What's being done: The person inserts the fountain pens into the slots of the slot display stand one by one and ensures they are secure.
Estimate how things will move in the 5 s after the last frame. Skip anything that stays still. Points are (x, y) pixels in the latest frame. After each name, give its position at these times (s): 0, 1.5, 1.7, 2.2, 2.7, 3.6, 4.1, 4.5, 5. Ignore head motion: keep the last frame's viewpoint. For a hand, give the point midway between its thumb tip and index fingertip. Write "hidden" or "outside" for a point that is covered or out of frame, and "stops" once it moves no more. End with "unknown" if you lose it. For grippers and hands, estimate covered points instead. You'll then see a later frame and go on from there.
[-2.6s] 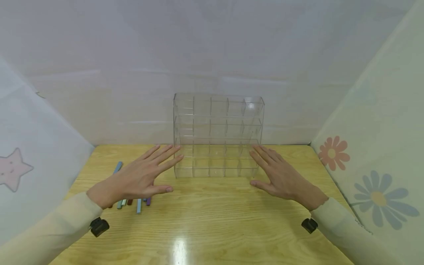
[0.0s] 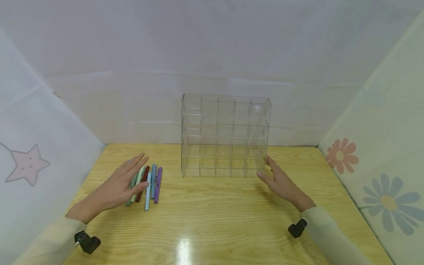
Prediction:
left hand: (143, 171) (127, 172) (126, 172) (123, 170) stops

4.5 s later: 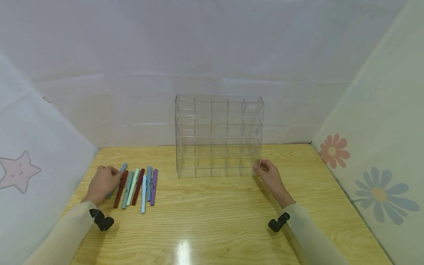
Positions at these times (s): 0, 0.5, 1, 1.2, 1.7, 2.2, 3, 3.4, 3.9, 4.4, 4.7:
blue fountain pen: (117, 181) (117, 181) (117, 181) (116, 181) (112, 182) (106, 183) (106, 178) (118, 167) (128, 163) (131, 161) (136, 157)
left hand: (114, 174) (115, 172) (116, 174) (116, 173) (111, 172) (105, 171) (101, 165) (111, 156) (119, 154) (122, 154) (126, 151)

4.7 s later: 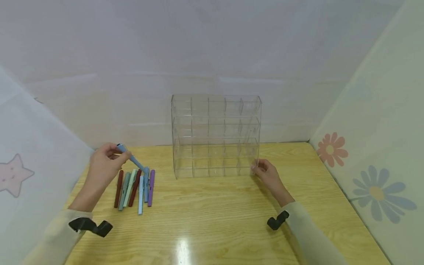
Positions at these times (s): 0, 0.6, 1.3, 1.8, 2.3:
blue fountain pen: (132, 158) (148, 157) (163, 158) (173, 159) (184, 161)
left hand: (122, 152) (137, 149) (153, 153) (162, 155) (172, 158)

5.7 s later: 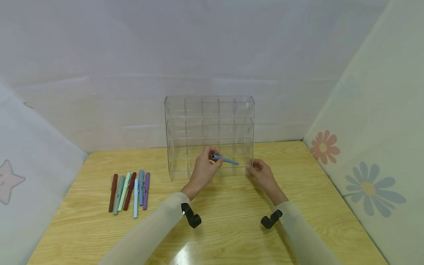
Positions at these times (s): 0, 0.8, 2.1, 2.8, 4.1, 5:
blue fountain pen: (225, 160) (231, 163) (238, 165) stops
left hand: (216, 157) (222, 160) (228, 162) (222, 164) (196, 167) (183, 169)

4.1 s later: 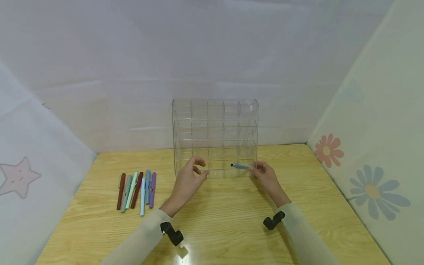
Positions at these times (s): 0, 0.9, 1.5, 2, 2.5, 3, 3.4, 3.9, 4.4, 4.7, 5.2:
left hand: (201, 167) (188, 168) (180, 169) (172, 170) (166, 172) (159, 174) (155, 174) (146, 175) (133, 171) (126, 172) (119, 173)

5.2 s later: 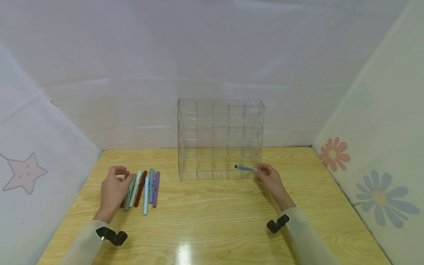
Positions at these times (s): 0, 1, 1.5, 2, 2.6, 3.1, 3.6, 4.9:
dark red fountain pen: (125, 191) (125, 191) (125, 191) (123, 189) (118, 190) (118, 186) (116, 184) (117, 174)
left hand: (123, 171) (119, 175) (120, 175) (120, 175) (115, 174) (114, 170) (114, 170) (109, 167)

